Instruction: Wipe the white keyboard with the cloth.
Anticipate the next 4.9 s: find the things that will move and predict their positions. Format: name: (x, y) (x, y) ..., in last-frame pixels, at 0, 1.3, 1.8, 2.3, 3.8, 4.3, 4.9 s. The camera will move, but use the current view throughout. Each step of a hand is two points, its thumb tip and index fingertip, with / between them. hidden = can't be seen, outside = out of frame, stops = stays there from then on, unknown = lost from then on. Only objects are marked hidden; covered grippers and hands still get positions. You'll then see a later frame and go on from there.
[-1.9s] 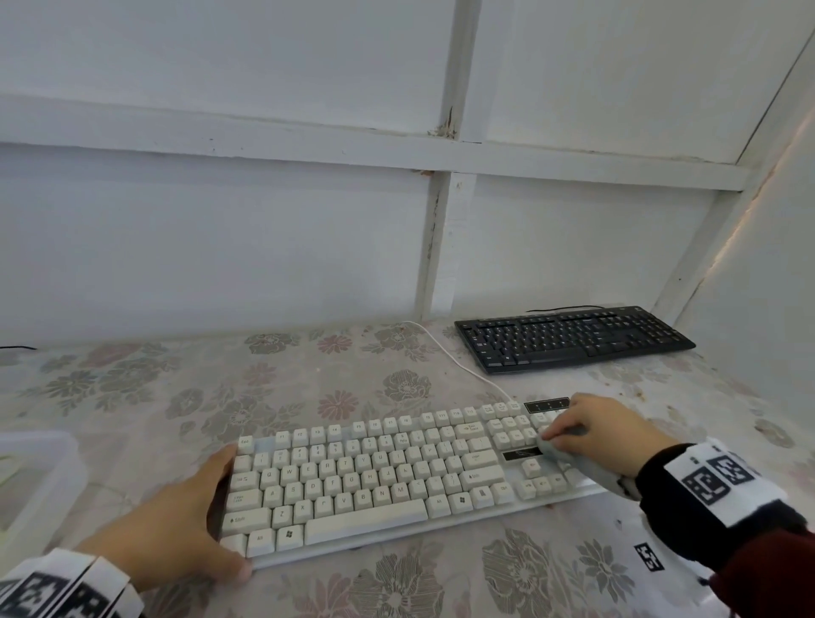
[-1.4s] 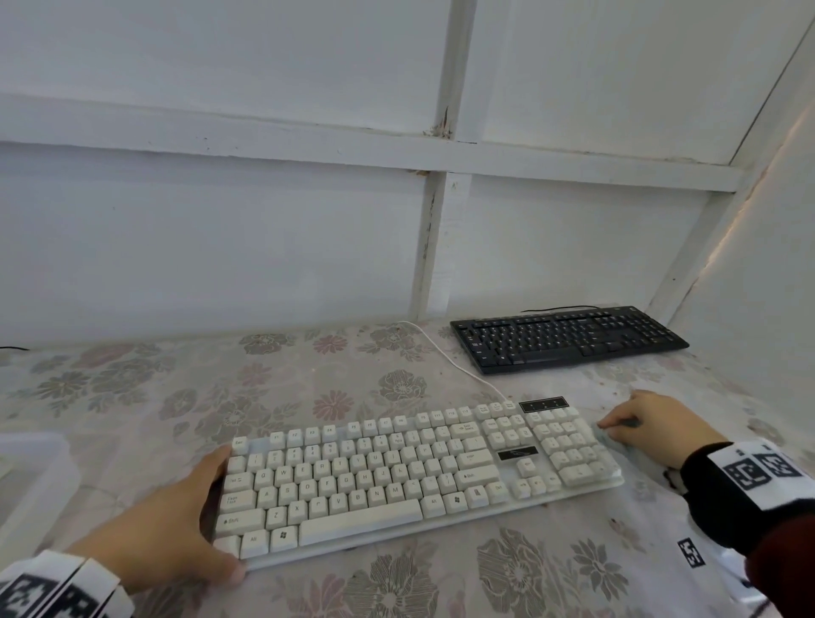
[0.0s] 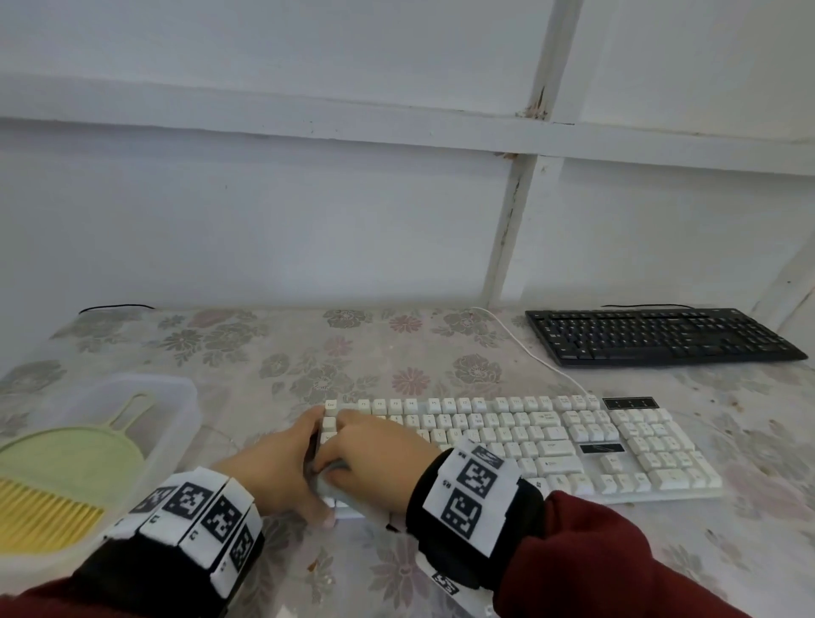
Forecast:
grey cloth: (357, 502) (381, 490) (453, 476) (385, 488) (546, 478) (591, 496) (562, 495)
left hand: (333, 522)/(337, 404) (338, 530)/(334, 405) (339, 530)/(333, 406) (338, 534)/(333, 404) stops
right hand: (327, 466)/(309, 465) (351, 453)/(335, 454) (407, 436)/(395, 437) (366, 452)/(353, 456) (495, 444)/(481, 438) (551, 459)/(535, 453) (523, 457)/(509, 449)

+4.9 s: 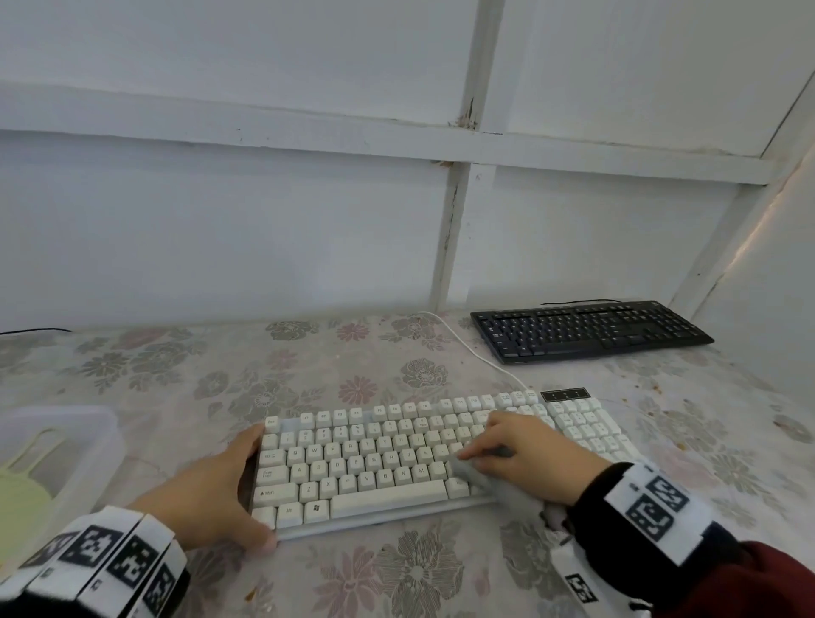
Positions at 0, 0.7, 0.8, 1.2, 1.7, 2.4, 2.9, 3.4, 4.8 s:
grey cloth: (502, 489) (540, 473) (537, 471) (593, 469) hidden hidden (587, 483) (592, 486) (682, 465)
right hand: (464, 456)/(452, 449) (531, 447)/(526, 456) (535, 443)/(537, 453) (552, 428)/(542, 434) (574, 432)/(568, 444) (550, 447)/(543, 456) (553, 439)/(542, 448) (569, 439)/(565, 450) (645, 431)/(638, 428)

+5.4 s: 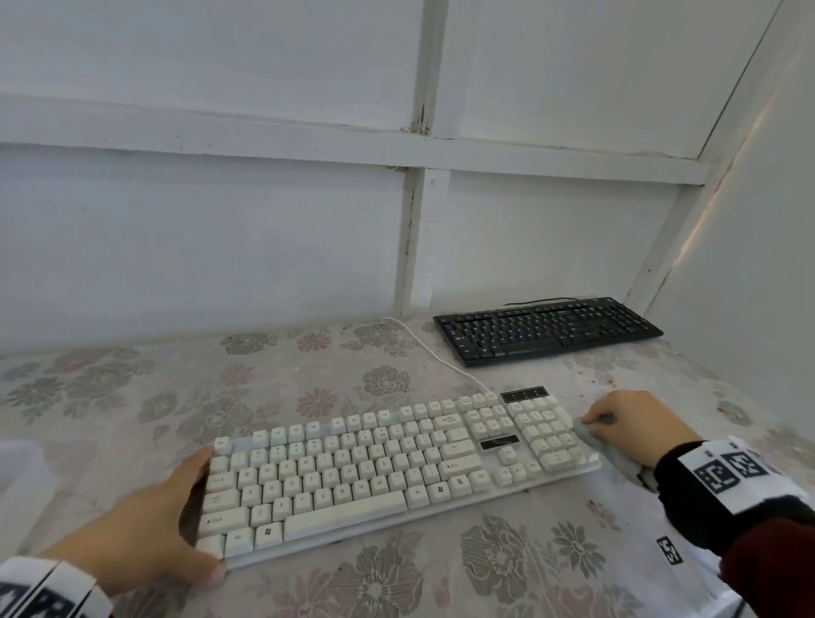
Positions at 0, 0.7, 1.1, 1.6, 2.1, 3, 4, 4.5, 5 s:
grey cloth: (615, 457) (378, 505) (211, 560) (237, 544) (383, 523) (320, 547) (328, 541) (440, 524) (513, 520)
left hand: (223, 567)/(219, 446) (223, 589)/(225, 443) (201, 586)/(229, 442) (204, 593)/(231, 442) (205, 592)/(228, 444) (206, 595)/(228, 443) (205, 593)/(228, 443) (214, 589)/(235, 445) (215, 590)/(232, 447)
right hand: (588, 421)/(580, 421) (336, 460)/(314, 445) (217, 536)/(197, 523) (244, 519)/(254, 530) (354, 483)/(341, 478) (312, 503)/(302, 512) (326, 505)/(310, 514) (416, 491)/(394, 483) (497, 487)/(471, 491)

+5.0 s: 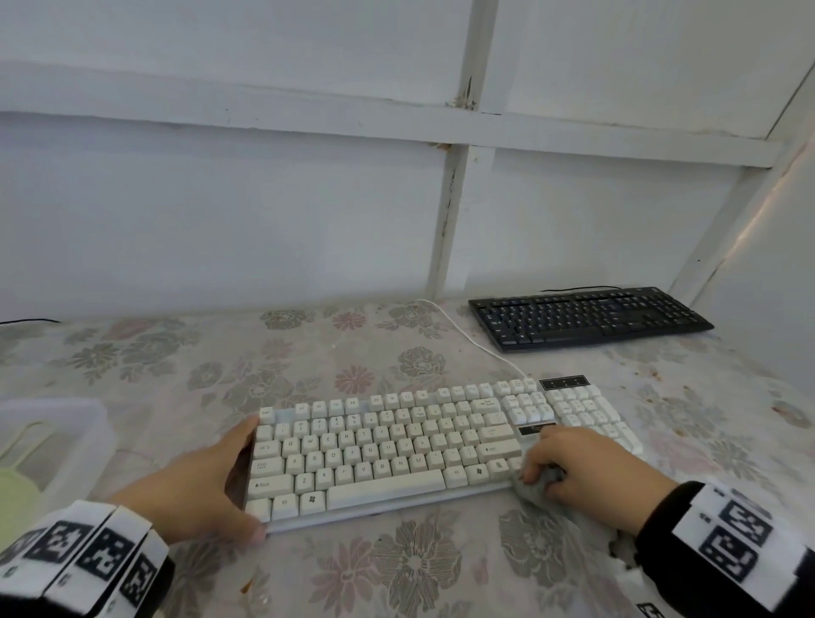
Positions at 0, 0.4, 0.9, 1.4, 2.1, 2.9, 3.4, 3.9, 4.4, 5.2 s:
grey cloth: (554, 507) (481, 498) (570, 494) (566, 501) (590, 490) (587, 483) (632, 490) (654, 478) (659, 484) (607, 436)
right hand: (538, 473)/(510, 475) (457, 464)/(430, 453) (542, 465)/(521, 454) (531, 457)/(516, 447) (568, 455)/(563, 446) (568, 457)/(558, 445) (596, 458)/(594, 449) (625, 463)/(617, 448) (635, 461)/(627, 453) (584, 405)/(557, 383)

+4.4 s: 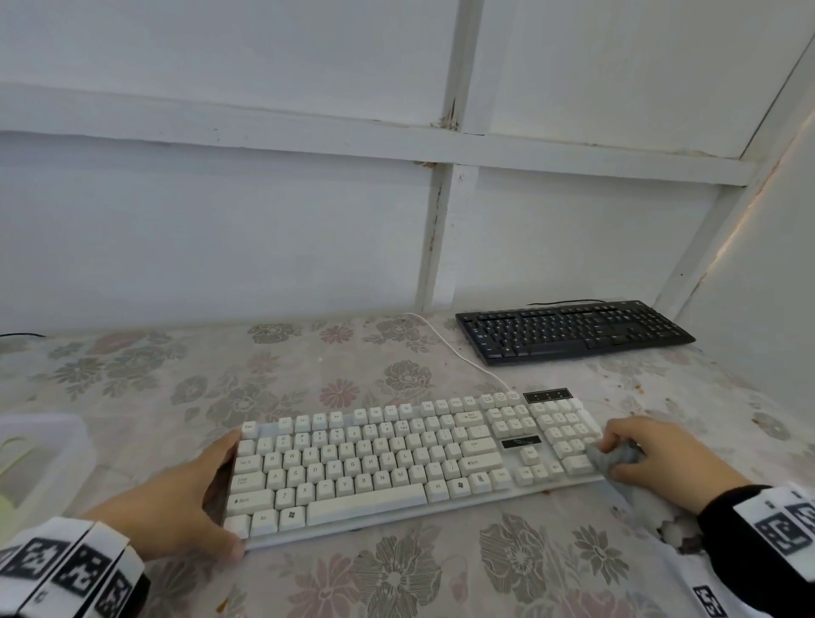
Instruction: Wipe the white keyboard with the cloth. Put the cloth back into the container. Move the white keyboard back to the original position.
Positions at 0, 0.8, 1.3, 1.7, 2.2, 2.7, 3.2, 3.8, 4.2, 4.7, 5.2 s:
white keyboard: (425, 459) (425, 459) (425, 459) (425, 459) (425, 459) (425, 459) (425, 459) (425, 459) (436, 454) (433, 450) (365, 408)
grey cloth: (639, 497) (583, 449) (150, 465) outside outside outside outside stops
green brush with yellow bristles: (4, 510) (4, 510) (4, 510) outside outside outside outside outside stops
left hand: (241, 571)/(259, 433) (247, 563)/(257, 446) outside outside outside outside outside (232, 483)/(220, 399) (300, 524)/(248, 430) (287, 522)/(238, 431) (249, 475)/(196, 420)
right hand: (615, 474)/(607, 466) (561, 418)/(535, 396) (132, 427)/(105, 404) outside/(6, 419) outside outside/(31, 516) outside/(29, 454) (471, 427)/(482, 387) (569, 482)/(578, 433) (573, 474)/(570, 432) (488, 420)/(492, 387)

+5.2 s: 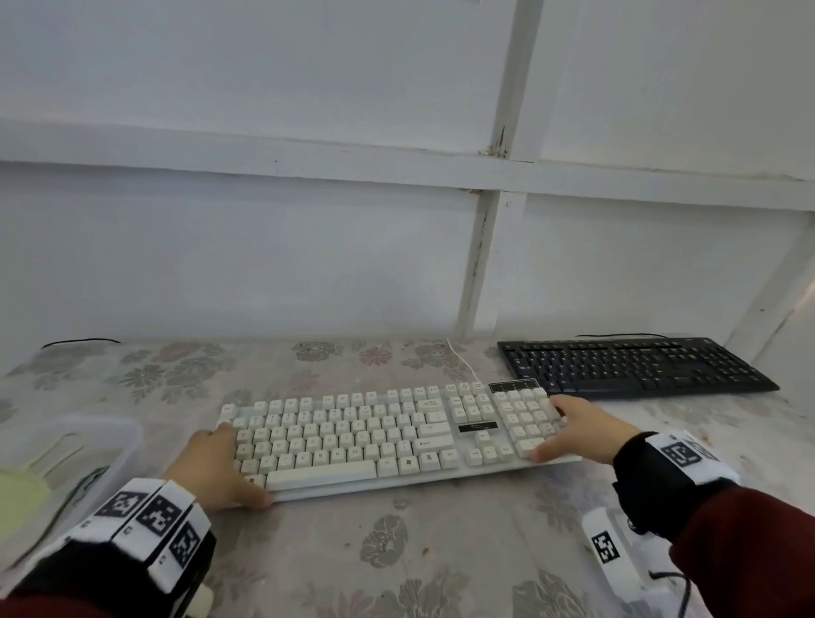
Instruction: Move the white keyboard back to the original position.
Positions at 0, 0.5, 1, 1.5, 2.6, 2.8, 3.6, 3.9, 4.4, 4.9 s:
white keyboard: (397, 436) (371, 400) (367, 389) (368, 374) (377, 372) stops
grey cloth: (64, 507) (64, 507) (64, 507) (64, 507) (64, 507) (64, 507) (71, 477) (129, 415) (175, 374) (175, 364)
clear plastic container: (45, 499) (45, 499) (45, 499) (45, 499) (45, 499) (45, 499) (54, 483) (114, 421) (162, 382) (164, 371)
green brush with yellow bristles: (13, 503) (13, 503) (13, 503) (13, 503) (13, 503) (13, 503) (70, 473) (122, 417) (165, 381) (166, 370)
left hand: (280, 494)/(238, 433) (259, 455)/(224, 401) (263, 433)/(225, 385) (273, 413)/(234, 373) (132, 476)/(131, 402) outside outside (27, 466)/(51, 384) (94, 414)/(96, 348) (103, 399)/(106, 341)
right hand: (527, 461)/(532, 426) (493, 422)/(494, 394) (474, 406)/(491, 380) (476, 376)/(501, 360) (253, 497)/(290, 425) (67, 573)/(147, 469) outside/(69, 454) (77, 445)/(131, 398) (149, 401)/(176, 381) (149, 389)/(175, 374)

